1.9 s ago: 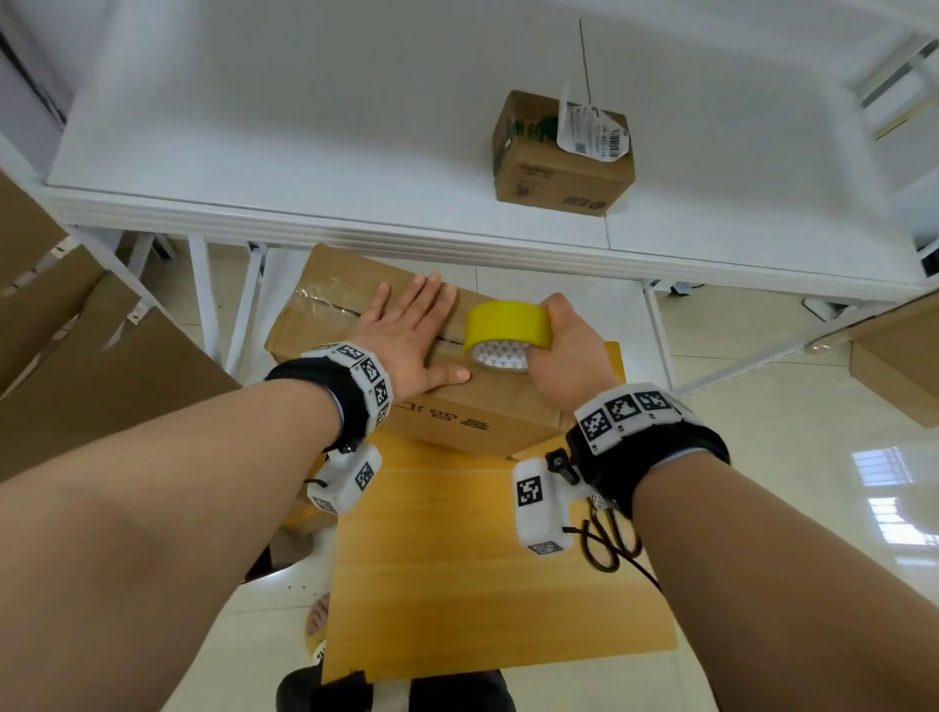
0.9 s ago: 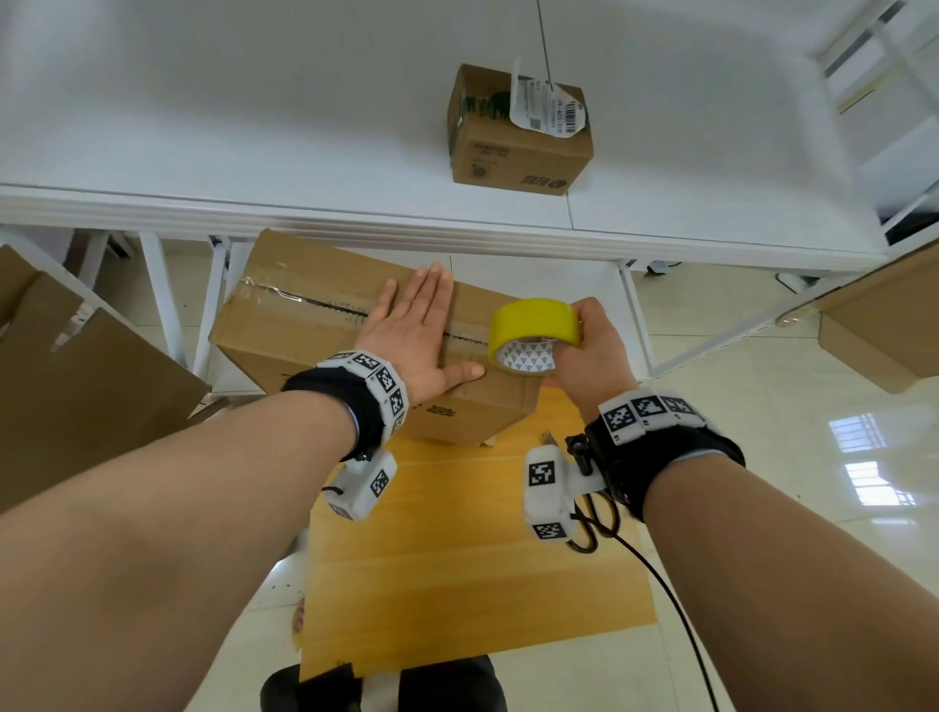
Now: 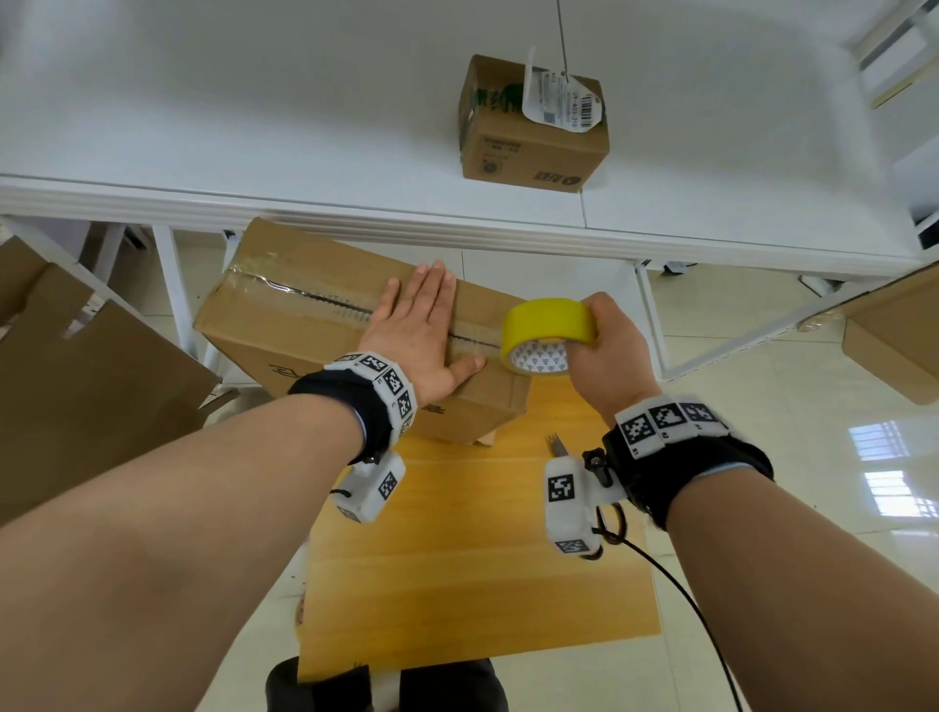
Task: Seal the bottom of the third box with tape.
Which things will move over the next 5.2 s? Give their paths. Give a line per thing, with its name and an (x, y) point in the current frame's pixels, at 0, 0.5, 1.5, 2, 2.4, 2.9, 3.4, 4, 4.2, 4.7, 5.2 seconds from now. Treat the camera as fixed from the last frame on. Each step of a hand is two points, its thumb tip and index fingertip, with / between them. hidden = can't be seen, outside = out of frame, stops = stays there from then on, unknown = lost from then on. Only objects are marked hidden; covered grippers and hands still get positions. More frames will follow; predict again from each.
long brown cardboard box: (367, 332) (372, 327) (377, 343) (381, 347) (381, 346) (381, 346) (383, 345) (382, 343) (378, 343) (373, 345) (399, 328)
yellow tape roll: (546, 335) (574, 340) (577, 349) (580, 340) (579, 342) (582, 355) (583, 359) (547, 368) (545, 369) (548, 375) (555, 415)
left hand: (484, 353)/(450, 271) (505, 349)/(483, 272) (531, 372)/(494, 291) (531, 373)/(485, 293) (534, 367)/(486, 297) (535, 365)/(485, 298) (536, 364)/(488, 298) (531, 364)/(503, 302) (554, 342)/(504, 302) (553, 347)/(506, 284) (562, 387)/(544, 312)
right hand: (576, 341)/(572, 323) (607, 355)/(600, 330) (604, 360)/(599, 340) (612, 356)/(599, 328) (611, 356)/(599, 328) (612, 369)/(600, 342) (616, 370)/(604, 344) (572, 381)/(562, 356) (571, 379)/(561, 353) (567, 396)/(557, 362) (551, 312)/(538, 324)

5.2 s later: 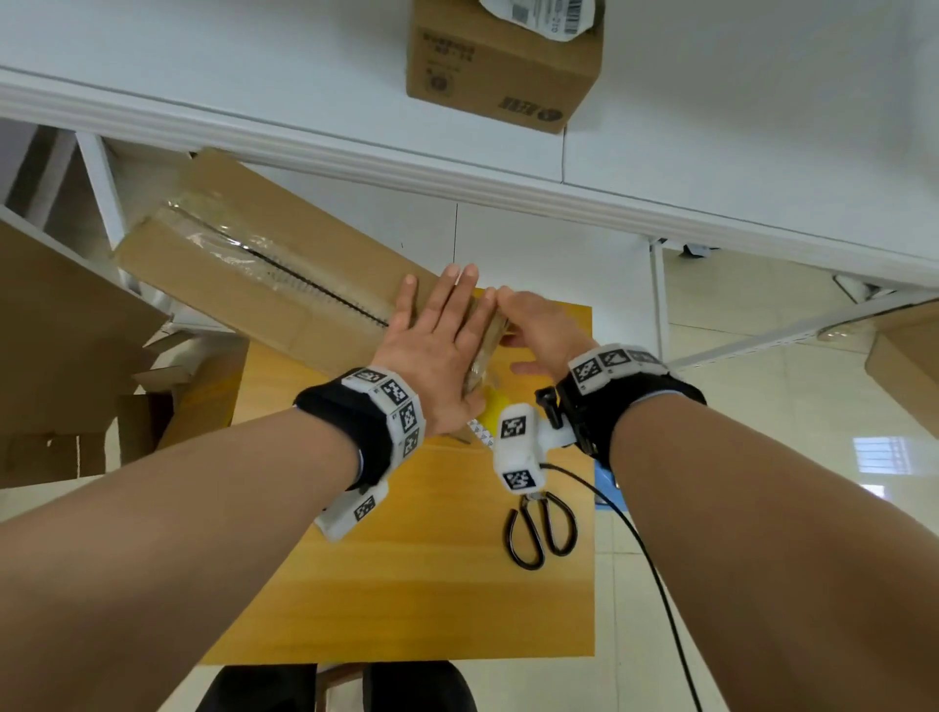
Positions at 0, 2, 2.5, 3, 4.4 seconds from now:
long brown cardboard box: (311, 286) (459, 335) (449, 334) stops
yellow tape roll: (489, 415) hidden (269, 377) (269, 377) (260, 370)
black-handled scissors: (534, 506) hidden (523, 495) (532, 489) (378, 457)
left hand: (497, 385)/(487, 287) (303, 354)/(360, 259) (474, 448)/(510, 449) (485, 466)/(505, 477) (205, 329)/(222, 307)
right hand: (498, 288)/(486, 301) (406, 392)/(407, 399) (522, 514)/(527, 506) (547, 530)/(553, 526) (289, 505)/(328, 535)

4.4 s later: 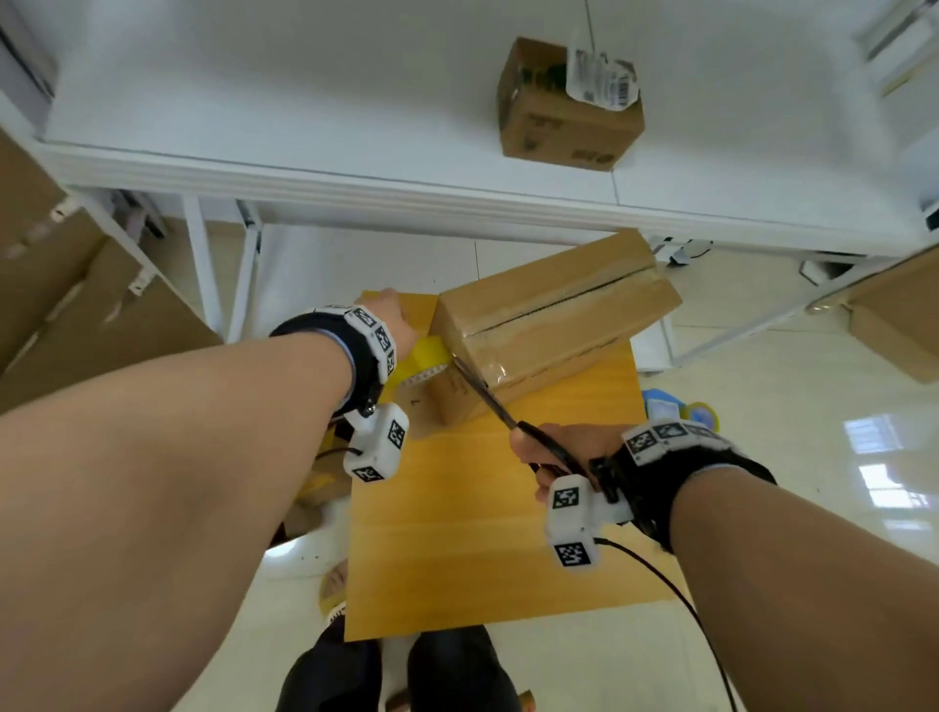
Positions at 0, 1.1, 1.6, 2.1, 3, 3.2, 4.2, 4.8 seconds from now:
yellow tape roll: (421, 363) hidden (415, 381) (392, 388) (400, 380) (399, 369) (415, 374) (411, 334)
black-handled scissors: (514, 423) (477, 412) (479, 410) (476, 431) (499, 296) (488, 308) stops
left hand: (399, 329)/(397, 315) (430, 344)/(428, 351) (429, 347)/(413, 352) (401, 360)/(385, 356) (445, 345)/(408, 341) (455, 336)/(416, 338) (462, 355)/(434, 346) (439, 338)/(415, 334)
right hand: (500, 437)/(526, 458) (455, 420)/(487, 432) (475, 421)/(482, 427) (443, 431)/(496, 458) (492, 326)/(517, 318) (481, 336)/(508, 326) (479, 332)/(510, 316) (482, 330)/(510, 318)

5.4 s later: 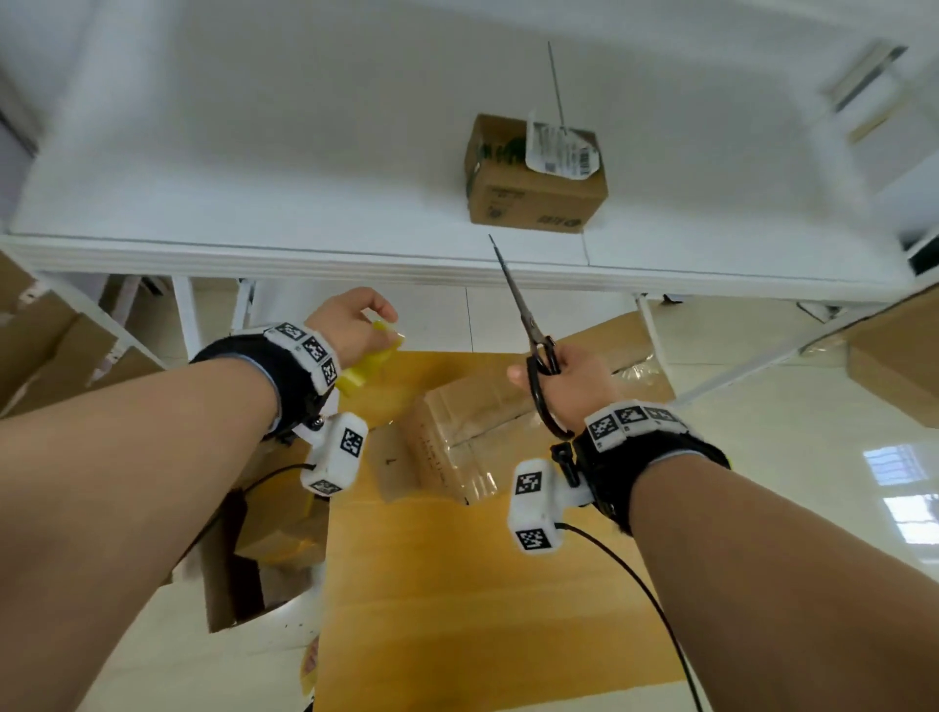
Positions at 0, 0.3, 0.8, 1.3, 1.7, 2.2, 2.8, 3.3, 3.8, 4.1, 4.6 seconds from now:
long brown cardboard box: (514, 418) (522, 447) (572, 563) (548, 528) (541, 532) (502, 376) (407, 342) (372, 345) stops
yellow tape roll: (368, 361) (497, 338) (629, 437) (612, 483) (609, 494) (632, 453) (600, 486) (618, 508) (572, 490) (581, 473) (581, 473)
black-handled scissors: (537, 342) (599, 354) (678, 418) (653, 472) (645, 484) (677, 439) (651, 478) (650, 499) (597, 474) (605, 466) (609, 481)
left hand: (396, 334)/(393, 319) (505, 356)/(515, 302) (615, 459)/(633, 413) (533, 482)/(496, 416) (536, 481)/(490, 442) (522, 434)/(518, 388) (485, 414)/(516, 352) (547, 456)/(565, 463) (525, 462)/(539, 465) (515, 461)/(526, 462) (508, 463)/(521, 464)
right hand: (510, 366)/(534, 375) (557, 336)/(552, 405) (627, 399)/(627, 449) (634, 481)/(632, 494) (629, 491)/(629, 515) (659, 462)/(659, 454) (636, 510)/(631, 515) (631, 533)/(637, 537) (586, 493)/(586, 493) (592, 467)/(597, 492) (605, 508)/(602, 512)

